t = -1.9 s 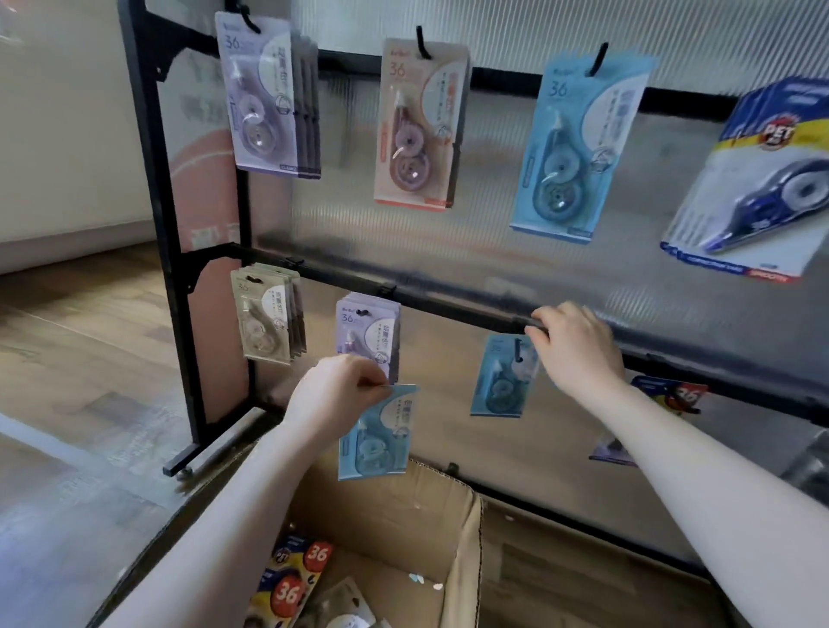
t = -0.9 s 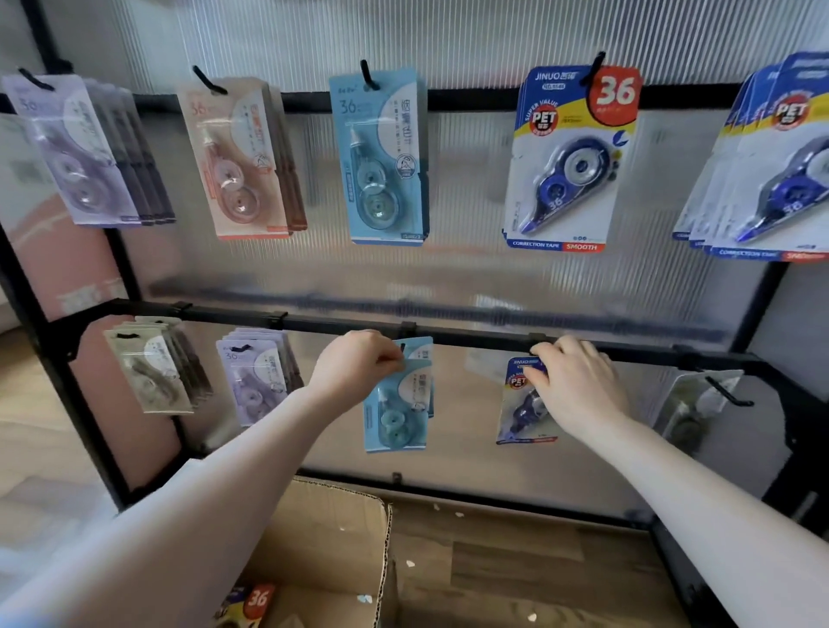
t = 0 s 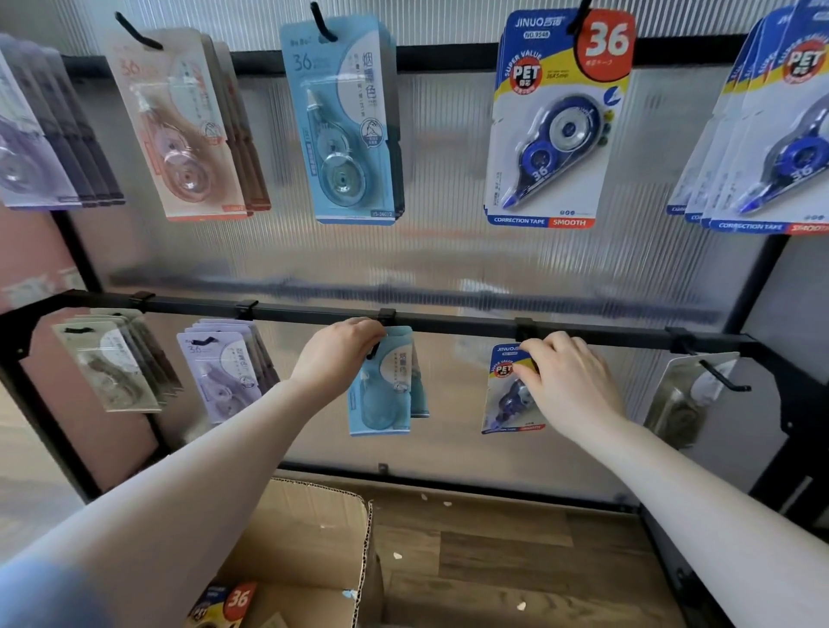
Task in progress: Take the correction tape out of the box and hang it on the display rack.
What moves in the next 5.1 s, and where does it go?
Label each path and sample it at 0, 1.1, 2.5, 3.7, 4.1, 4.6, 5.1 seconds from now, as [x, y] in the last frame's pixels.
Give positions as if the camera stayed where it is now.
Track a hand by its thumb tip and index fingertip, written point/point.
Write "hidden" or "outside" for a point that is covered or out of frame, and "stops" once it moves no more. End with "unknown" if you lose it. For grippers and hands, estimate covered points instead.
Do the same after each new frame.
light blue correction tape pack: [381, 388] [390, 370] stops
left hand: [375, 332]/[381, 328] [251, 465]/[248, 417] outside outside [126, 605]/[131, 604] stops
right hand: [513, 360]/[520, 336] [403, 436]/[410, 402] [289, 544]/[298, 510] [286, 572]/[289, 534] outside/[229, 618] outside outside

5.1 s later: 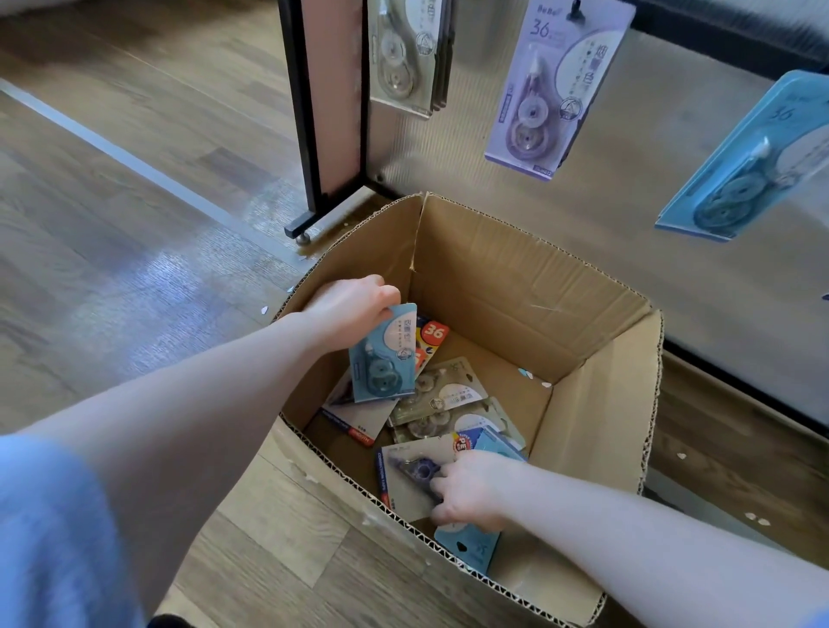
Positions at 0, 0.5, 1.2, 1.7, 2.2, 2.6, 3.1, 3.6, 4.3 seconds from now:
light blue correction tape pack: [385, 354] [384, 359] [396, 330] [490, 270] [737, 183] outside outside [817, 163] outside
light blue correction tape pack: [477, 518] [489, 501] [513, 416] [635, 317] outside outside outside outside [824, 229]
left hand: [394, 300]/[392, 296] [392, 306]/[390, 302] [398, 288]/[402, 288] [496, 204]/[489, 204] [778, 87]/[751, 91] outside outside outside [702, 139]/[700, 118]
right hand: [474, 506]/[430, 502] [496, 514]/[474, 513] [508, 378]/[497, 376] [687, 265]/[684, 283] outside outside outside outside outside

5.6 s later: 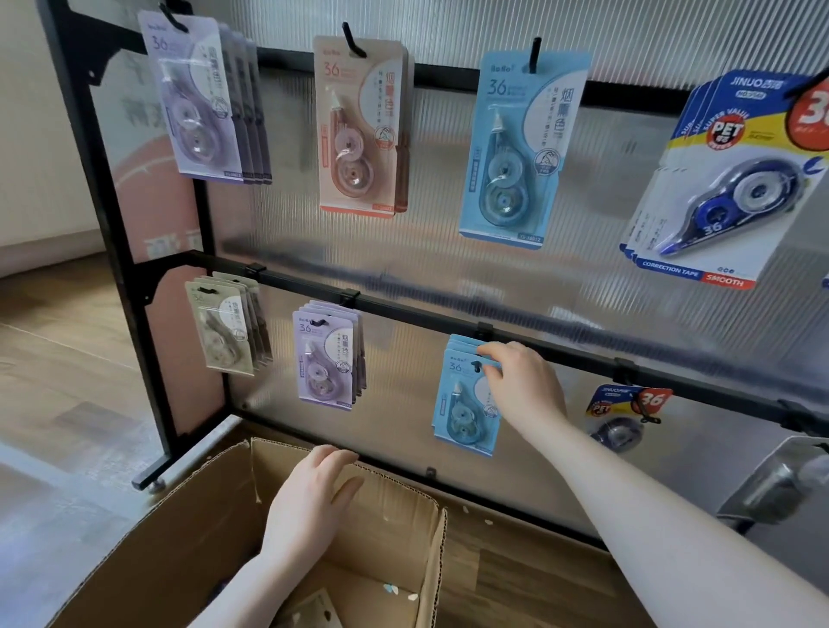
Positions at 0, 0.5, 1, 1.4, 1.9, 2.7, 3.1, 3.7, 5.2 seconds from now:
light blue correction tape pack: [469, 404] [472, 384] stops
dark blue JINUO correction tape pack: outside outside outside outside outside outside outside outside [358, 480]
dark blue JINUO correction tape pack: outside outside outside outside outside outside outside outside [481, 515]
left hand: [363, 475]/[359, 456] [331, 488]/[315, 450] [263, 533]/[244, 484] [230, 603]/[228, 540] outside/[269, 571] [225, 619]/[216, 616] [235, 595]/[238, 590] [229, 599]/[229, 592] [381, 396]/[371, 388]
right hand: [489, 356]/[480, 340] [454, 445]/[436, 412] [360, 514]/[350, 475] [331, 559]/[330, 523] [352, 570]/[352, 534] outside/[339, 613] outside outside [498, 409]/[500, 423]

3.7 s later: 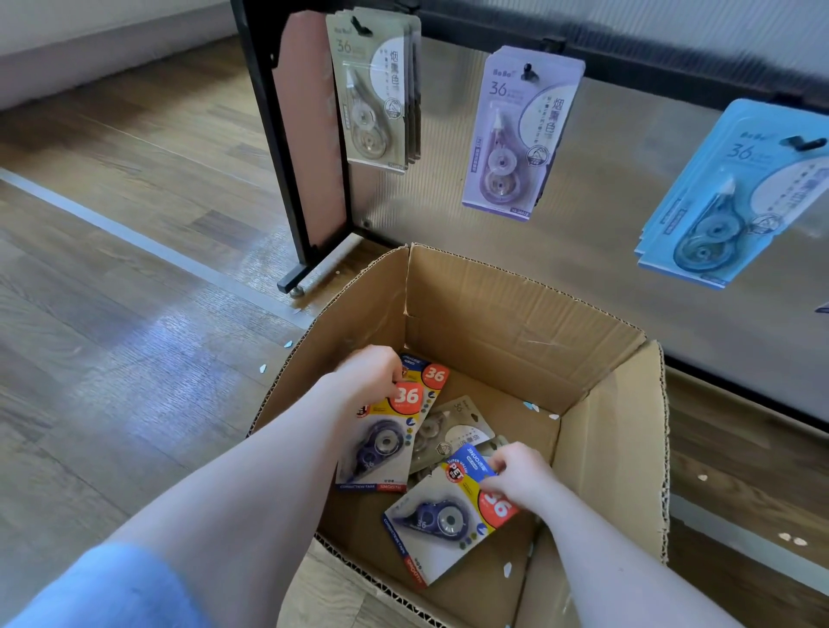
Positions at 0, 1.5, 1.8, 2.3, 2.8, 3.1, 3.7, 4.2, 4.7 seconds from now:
dark blue JINUO correction tape pack: [381, 438] [685, 237] outside outside outside outside outside outside outside
left hand: [398, 390]/[394, 384] [695, 158]/[656, 153] outside outside outside outside outside outside outside
right hand: [474, 480]/[486, 473] outside outside outside outside outside outside outside outside

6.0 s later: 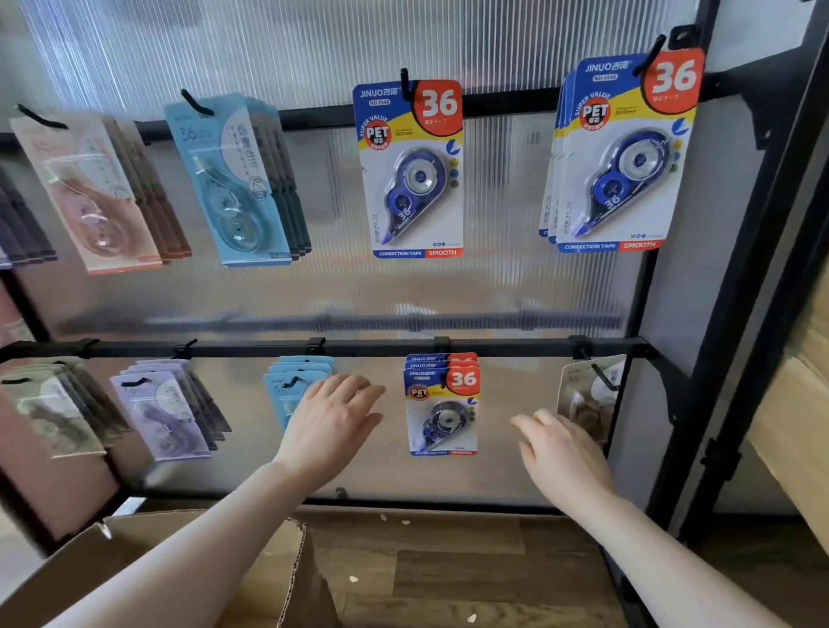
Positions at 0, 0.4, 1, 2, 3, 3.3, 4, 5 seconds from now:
left hand: [373, 419]/[375, 392] [279, 480]/[277, 459] [125, 621]/[127, 584] outside outside outside outside outside
right hand: [523, 428]/[508, 406] [428, 462]/[419, 441] [244, 526]/[244, 510] [248, 580]/[248, 552] [257, 583]/[256, 555] [252, 583]/[254, 560] outside/[239, 626] outside

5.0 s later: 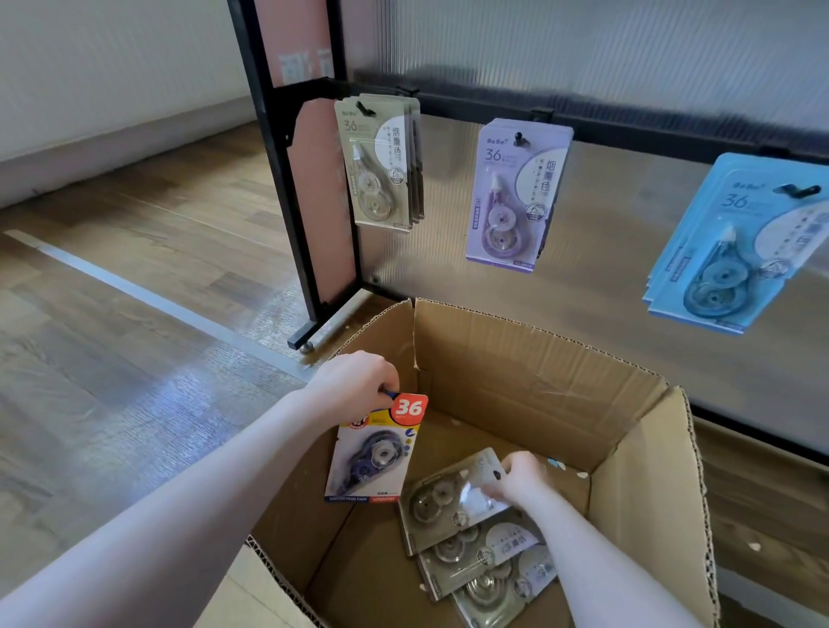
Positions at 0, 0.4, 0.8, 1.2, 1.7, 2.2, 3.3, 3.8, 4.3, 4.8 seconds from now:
dark blue JINUO correction tape pack: [374, 451] [385, 429] [449, 363] [641, 295] outside outside outside outside outside outside
beige correction tape pack: [452, 500] [517, 432] [666, 373] outside outside outside outside outside outside outside
left hand: [396, 391]/[393, 392] [400, 376]/[398, 372] [458, 296]/[455, 294] [649, 200]/[630, 201] outside outside outside outside outside outside
right hand: [482, 485]/[497, 481] [520, 393]/[524, 403] [661, 304]/[663, 326] outside outside outside outside outside outside outside

